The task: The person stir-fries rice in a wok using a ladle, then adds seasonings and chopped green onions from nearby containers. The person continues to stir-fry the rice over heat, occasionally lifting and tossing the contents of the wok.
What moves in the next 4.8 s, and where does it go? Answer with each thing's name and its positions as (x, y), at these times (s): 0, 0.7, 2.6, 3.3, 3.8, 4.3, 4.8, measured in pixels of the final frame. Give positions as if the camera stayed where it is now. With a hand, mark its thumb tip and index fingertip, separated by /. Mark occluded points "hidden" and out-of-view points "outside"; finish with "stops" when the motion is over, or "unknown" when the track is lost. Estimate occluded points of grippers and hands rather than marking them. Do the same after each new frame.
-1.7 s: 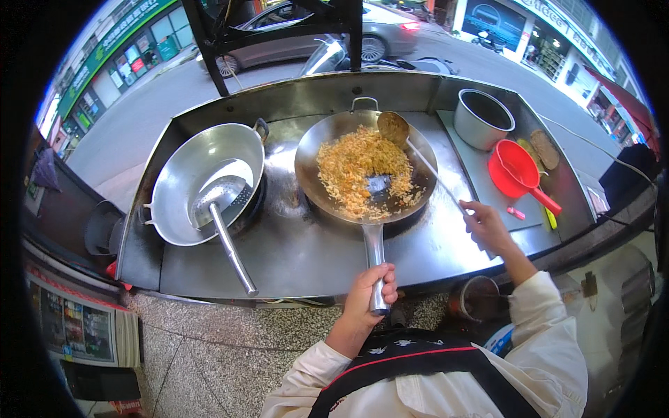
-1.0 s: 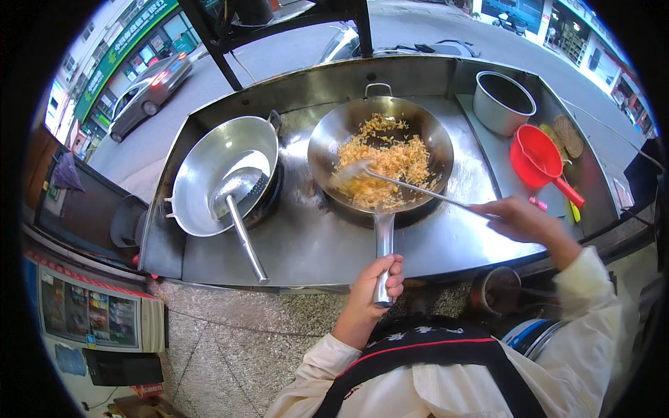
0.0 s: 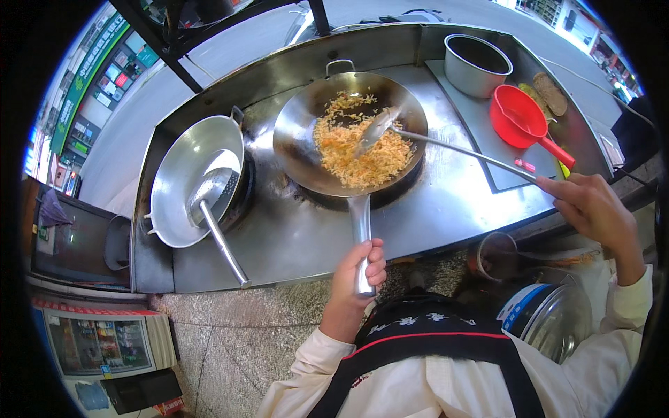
long-handled metal ladle: (434, 142) (385, 116) (419, 118) (401, 168) (387, 148) (388, 172) (386, 137)
right hand: (566, 200)/(546, 183) (475, 158)/(455, 142) (485, 163)/(474, 151) (491, 208)/(473, 189) (454, 200)/(445, 182) (453, 203)/(442, 192) (427, 185)/(419, 166)

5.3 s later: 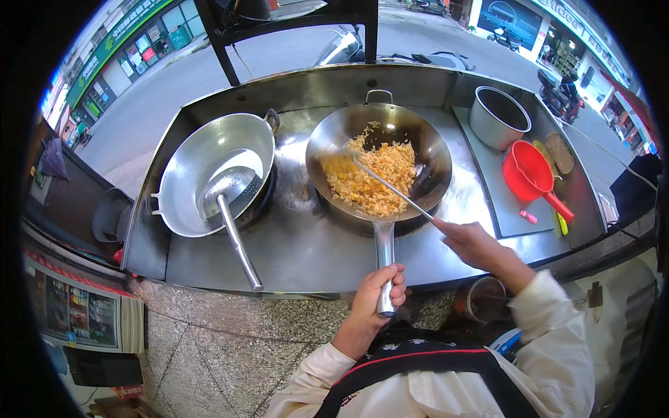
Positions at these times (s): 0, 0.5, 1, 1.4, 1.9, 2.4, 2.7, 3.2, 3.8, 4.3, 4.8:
long-handled metal ladle: (385, 185) (413, 186) (425, 153) (461, 224) (442, 161) (433, 198) (412, 189) (411, 177) (427, 198) (391, 156) (454, 199)
right hand: (442, 234)/(430, 218) (481, 235)/(470, 218) (483, 206)/(470, 182) (555, 287)/(544, 267) (489, 219)/(483, 207) (530, 263)/(517, 247) (471, 248)/(464, 235) (452, 224)/(445, 217) (523, 260)/(508, 243) (461, 207)/(446, 185) (537, 262)/(525, 243)

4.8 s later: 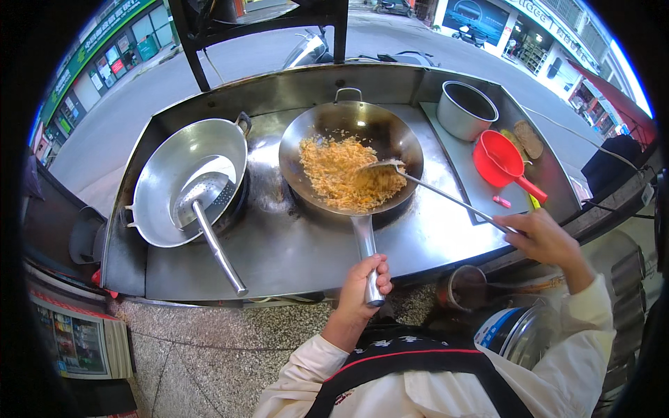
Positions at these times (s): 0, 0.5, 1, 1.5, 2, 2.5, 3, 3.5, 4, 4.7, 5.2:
long-handled metal ladle: (429, 187) (413, 157) (388, 186) (382, 184) (379, 202) (376, 181) (388, 188) (366, 192) (382, 162) (432, 179) (406, 169)
right hand: (517, 240)/(503, 223) (470, 207)/(462, 197) (454, 227)/(440, 217) (434, 215)/(421, 206) (436, 225)/(421, 218) (419, 207)/(405, 198) (440, 218)/(428, 212) (437, 242)/(424, 225) (452, 206)/(440, 196) (502, 229)/(489, 214) (469, 216)/(459, 200)

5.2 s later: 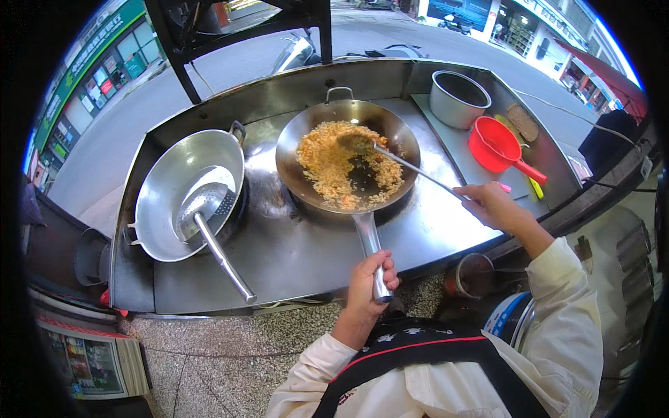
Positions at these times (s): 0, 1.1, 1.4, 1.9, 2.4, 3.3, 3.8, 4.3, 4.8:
long-handled metal ladle: (403, 163) (414, 180) (390, 164) (387, 138) (429, 198) (375, 160) (399, 183) (376, 157) (399, 143)
right hand: (471, 205)/(458, 190) (515, 221)/(499, 209) (456, 202)/(441, 189) (449, 175)/(435, 161) (535, 258)/(520, 239) (432, 197)/(422, 190) (496, 209)/(479, 198) (448, 202)/(434, 191) (463, 183)/(452, 173)

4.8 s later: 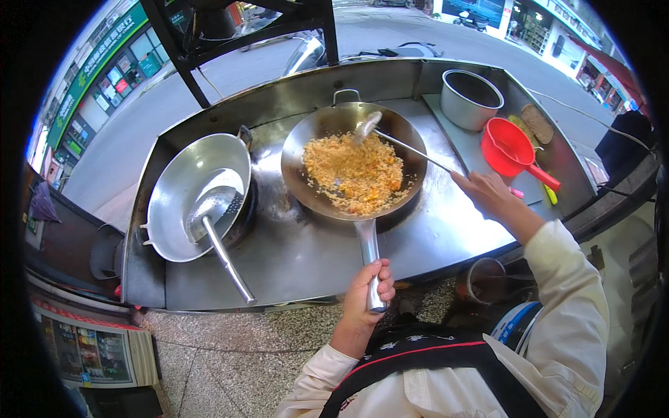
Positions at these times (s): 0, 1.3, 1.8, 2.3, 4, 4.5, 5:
long-handled metal ladle: (406, 147) (384, 165) (406, 190) (427, 206) (387, 143) (428, 150) (443, 178)
left hand: (377, 264)/(385, 261) (378, 264)/(386, 264) (376, 265)/(385, 264) (375, 267)/(386, 265) (375, 267)/(386, 265) (367, 258)/(383, 258) (371, 243)/(383, 243)
right hand: (472, 189)/(460, 178) (443, 206)/(435, 198) (503, 217)/(485, 206) (527, 229)/(510, 221) (466, 181)/(450, 168) (500, 189)/(484, 175) (527, 208)/(513, 192)

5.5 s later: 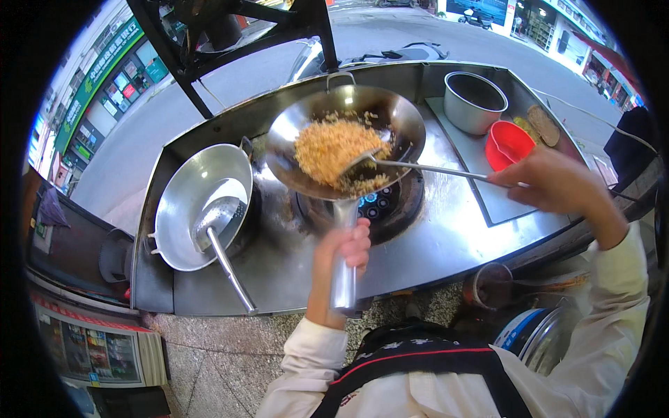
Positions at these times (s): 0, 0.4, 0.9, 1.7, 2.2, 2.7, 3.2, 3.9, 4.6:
steel wok with long handle: (346, 144) (354, 178) stops
long-handled metal ladle: (420, 167) (429, 207) (384, 184) (378, 159) (429, 184) (413, 178) (397, 195) (389, 178) (410, 198)
left hand: (345, 242)/(363, 230) (351, 268)/(368, 258) (367, 261)/(377, 256) (365, 261)/(374, 257) (367, 260)/(375, 253) (366, 260)/(373, 254) (363, 260)/(372, 256) stops
right hand: (517, 203)/(494, 190) (525, 241)/(505, 227) (437, 210)/(426, 207) (460, 186)/(441, 176) (509, 227)/(491, 206) (477, 224)/(465, 206) (488, 245)/(470, 229) (428, 217)/(419, 207) (507, 223)/(483, 216)

